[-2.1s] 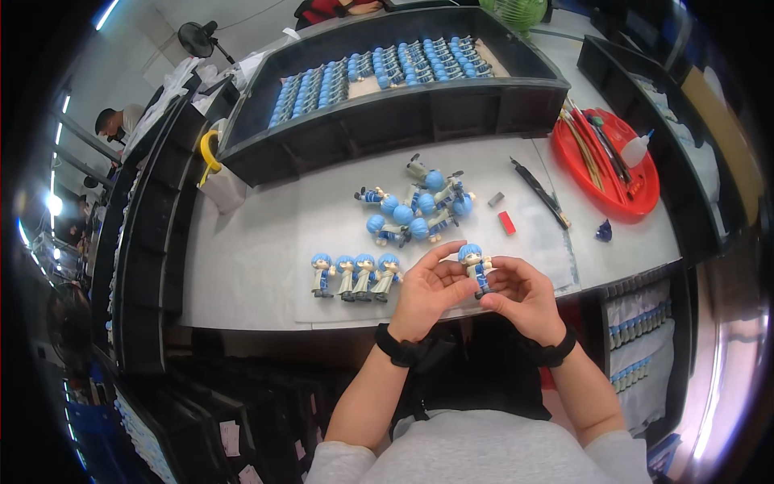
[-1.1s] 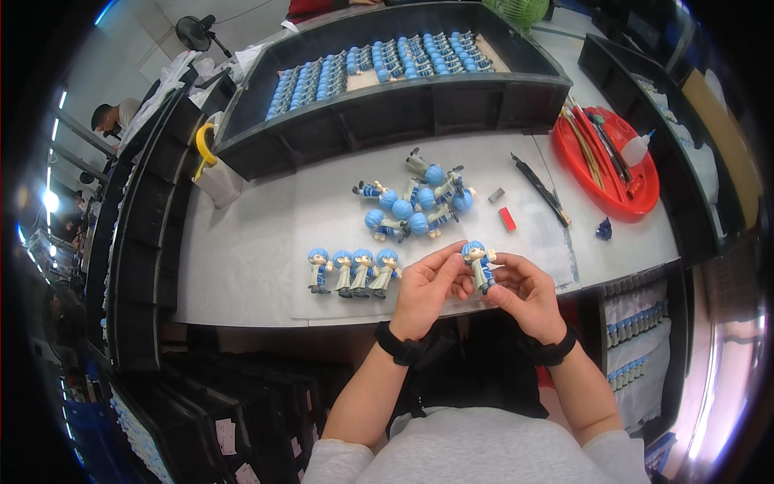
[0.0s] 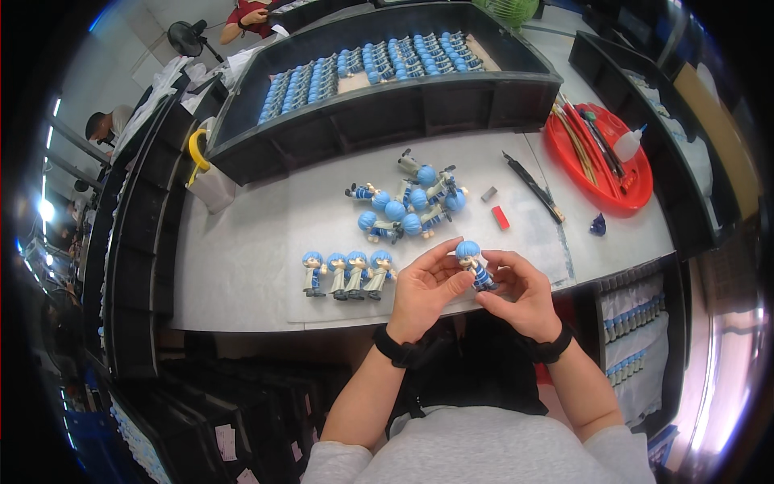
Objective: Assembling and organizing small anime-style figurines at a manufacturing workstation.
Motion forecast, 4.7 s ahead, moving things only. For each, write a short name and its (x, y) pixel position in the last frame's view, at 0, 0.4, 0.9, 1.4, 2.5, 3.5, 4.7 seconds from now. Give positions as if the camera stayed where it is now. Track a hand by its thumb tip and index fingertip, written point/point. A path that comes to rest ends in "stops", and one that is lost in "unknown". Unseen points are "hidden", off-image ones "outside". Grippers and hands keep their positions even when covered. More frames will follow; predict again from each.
blue-haired figurine: (474, 264) (474, 262) (470, 265) (455, 251) hidden hidden hidden
blue-haired figurine: (369, 195) (369, 195) (369, 195) hidden hidden (446, 204) (467, 258)
left hand: (469, 276)/(461, 240) (468, 280)/(460, 237) (463, 285)/(461, 240) (444, 267)/(445, 230) (439, 272)/(441, 250) (443, 229)/(442, 180) (465, 277)/(452, 233)
right hand: (480, 300)/(483, 255) (480, 294)/(486, 251) (479, 298)/(483, 253) (471, 264)/(466, 243) (645, 353)/(648, 355) (535, 300)/(539, 277) (479, 286)/(474, 253)

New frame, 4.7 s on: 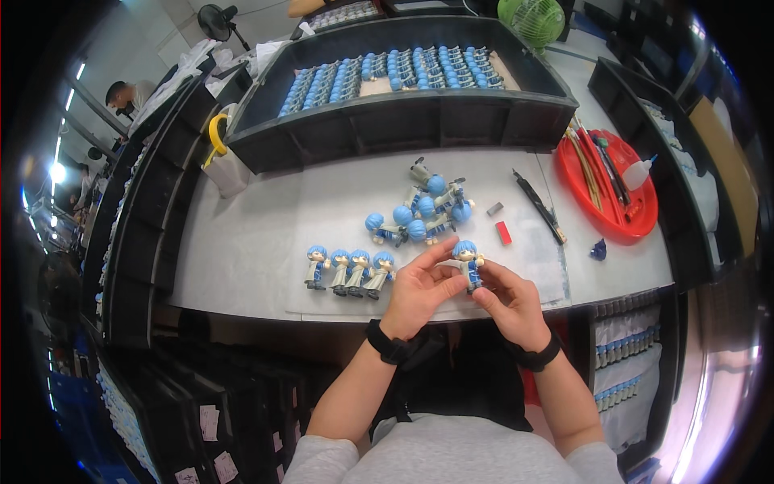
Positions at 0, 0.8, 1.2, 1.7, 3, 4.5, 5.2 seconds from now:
blue-haired figurine: (468, 264) (427, 277) (406, 284) hidden hidden hidden hidden
bunch of blue-haired figurines: (350, 271) (350, 271) (366, 278) (407, 315) (342, 286) (420, 278) (145, 340)
blue-haired figurine: (450, 196) (450, 196) (450, 196) hidden hidden (480, 238) (436, 214)
left hand: (464, 282)/(456, 238) (420, 297)/(411, 262) (405, 292)/(341, 246) (432, 340)/(396, 295) (379, 325)/(354, 266) (436, 300)/(433, 277) (148, 357)/(146, 336)
right hand: (477, 292)/(476, 260) (489, 297)/(488, 269) (488, 301)/(485, 278) (518, 334)/(507, 327) (476, 301)/(470, 287) (456, 245)/(450, 219) (391, 211)/(391, 189)

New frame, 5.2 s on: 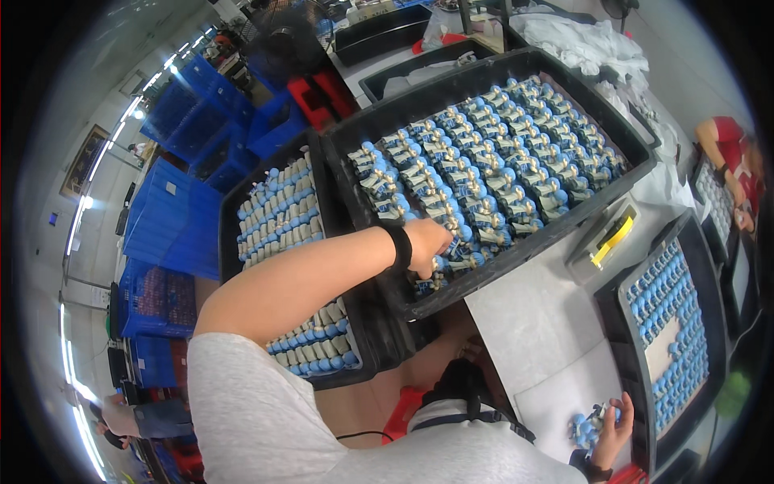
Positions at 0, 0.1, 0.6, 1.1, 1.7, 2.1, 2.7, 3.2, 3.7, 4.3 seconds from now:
bunch of blue-haired figurines: (440, 259) (441, 259) (432, 266) (429, 267) (428, 207) (427, 159) stops
blue-haired figurine: (613, 414) (617, 413) (620, 412) (624, 412) (618, 381) (601, 322) (597, 120) (534, 77) hidden hidden
left hand: (427, 272)/(439, 251) (427, 271)/(440, 255) (416, 266)/(430, 255) (399, 262)/(409, 251) (478, 271)/(475, 261) (581, 318)/(618, 286) (591, 133)/(595, 119) (537, 83)/(528, 71) (558, 51)/(552, 49) (608, 371)/(618, 369)
right hand: (613, 409)/(624, 394) (616, 408)/(626, 393) (620, 406)/(631, 392) (624, 406)/(634, 392) (614, 375)/(624, 358) (614, 291)/(610, 274) (676, 316)/(664, 302) (654, 437)/(651, 427) (623, 447)/(625, 444) (613, 424)/(620, 421)

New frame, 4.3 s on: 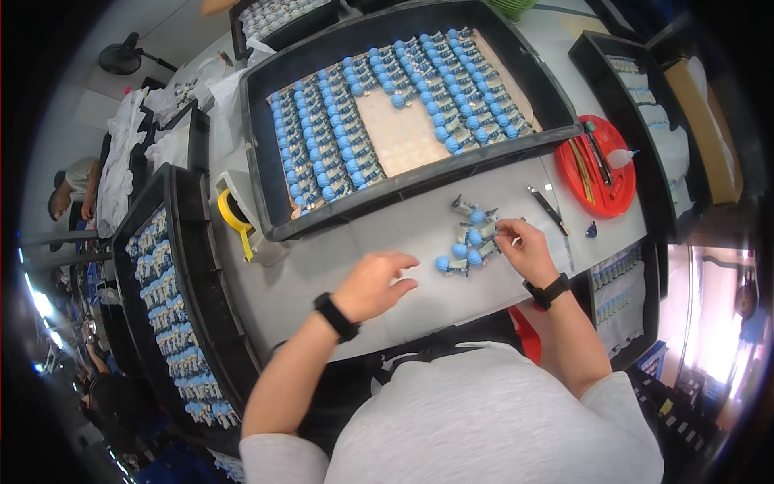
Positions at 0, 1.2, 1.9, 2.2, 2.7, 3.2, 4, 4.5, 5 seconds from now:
blue-haired figurine: (452, 265) (487, 274) (494, 273) (504, 275) (489, 287) (418, 310) (452, 339) stops
blue-haired figurine: (483, 254) (483, 254) (483, 254) (483, 254) (483, 254) (483, 254) (501, 285) (503, 285) (416, 305)
left hand: (408, 282)/(411, 263) (466, 274)/(468, 247) (466, 261)/(478, 241) (475, 263)/(486, 244) (474, 280)/(475, 261) (416, 315)/(399, 288) (482, 280)/(491, 268) (485, 276)/(488, 264) (417, 281)/(403, 271)
right hand: (500, 240)/(501, 226) (510, 275)/(498, 260) (516, 273)/(499, 267) (522, 273)/(507, 269) (504, 285)/(492, 284) (516, 283)/(515, 274) (512, 297)/(518, 270) (505, 295)/(510, 277) (513, 291)/(509, 272)

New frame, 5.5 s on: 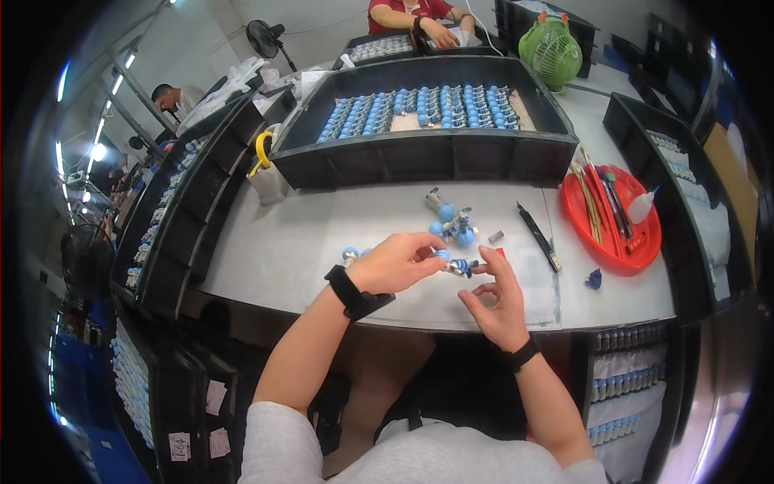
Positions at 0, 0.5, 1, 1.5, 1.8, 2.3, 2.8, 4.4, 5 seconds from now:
blue-haired figurine: (453, 264) (456, 276) (385, 265) stops
blue-haired figurine: (446, 227) (446, 227) (446, 227) (436, 227) (455, 274) (458, 278) stops
left hand: (436, 263)/(439, 253) (437, 263)/(450, 262) (395, 260)/(387, 246) (437, 237)/(433, 226) (442, 256)/(454, 263) (441, 257)/(455, 260) (455, 286)/(454, 257) stops
right hand: (467, 287)/(481, 258) (457, 303)/(467, 278) (456, 305)/(464, 283) (462, 296)/(479, 262) (462, 297)/(476, 265) (456, 307)/(469, 285) (455, 309)/(469, 288) unknown

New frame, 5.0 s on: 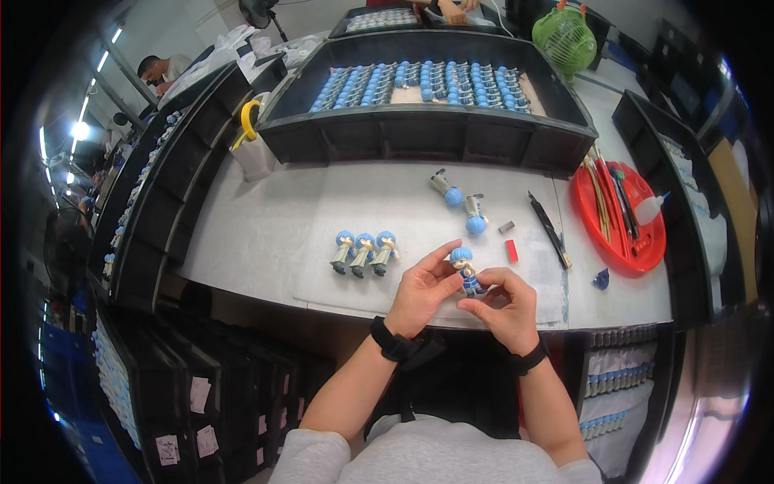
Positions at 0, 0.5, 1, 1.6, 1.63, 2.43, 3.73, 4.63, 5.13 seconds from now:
blue-haired figurine: (466, 270) (464, 269) (465, 270) (462, 266) (465, 265) (656, 399) hidden hidden hidden
blue-haired figurine: (474, 215) (474, 215) (474, 215) (474, 215) (474, 215) (474, 215) (503, 277) (481, 276) (480, 275)
left hand: (460, 278)/(459, 242) (457, 272)/(459, 241) (458, 275)/(459, 240) (449, 265)/(454, 237) (451, 265)/(456, 236) (439, 225)/(445, 208) (478, 259)/(488, 249) (461, 261)/(472, 253) (476, 272)/(478, 257)
right hand: (462, 304)/(478, 279) (463, 303)/(478, 277) (470, 299)/(482, 267) (487, 285)/(486, 257) (487, 280)/(484, 256) (653, 402)/(659, 400) (538, 323)/(551, 290) (492, 293)/(496, 274) (488, 295)/(491, 277)

